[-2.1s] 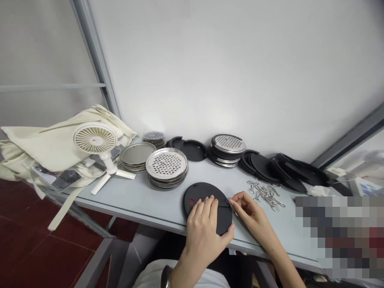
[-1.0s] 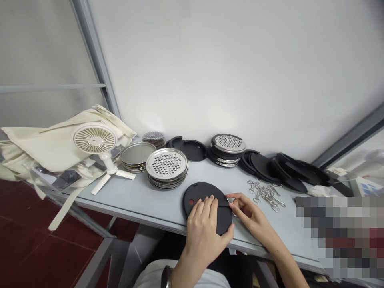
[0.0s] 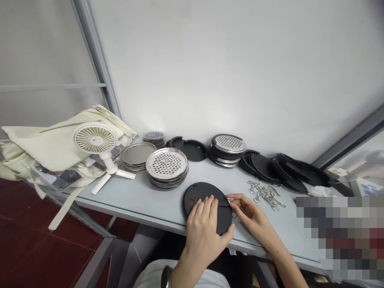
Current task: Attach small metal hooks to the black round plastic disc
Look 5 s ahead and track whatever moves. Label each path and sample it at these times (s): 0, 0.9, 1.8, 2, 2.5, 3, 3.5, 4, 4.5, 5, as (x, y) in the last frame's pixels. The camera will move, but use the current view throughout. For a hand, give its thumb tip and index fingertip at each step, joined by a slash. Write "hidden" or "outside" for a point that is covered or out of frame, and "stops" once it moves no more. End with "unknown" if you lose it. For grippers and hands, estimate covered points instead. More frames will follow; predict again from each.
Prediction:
right hand: (231, 203)/(227, 197) (230, 204)/(226, 198) (232, 201)/(232, 203) (234, 201)/(232, 201) (231, 201)/(232, 207) (231, 202)/(229, 197) stops

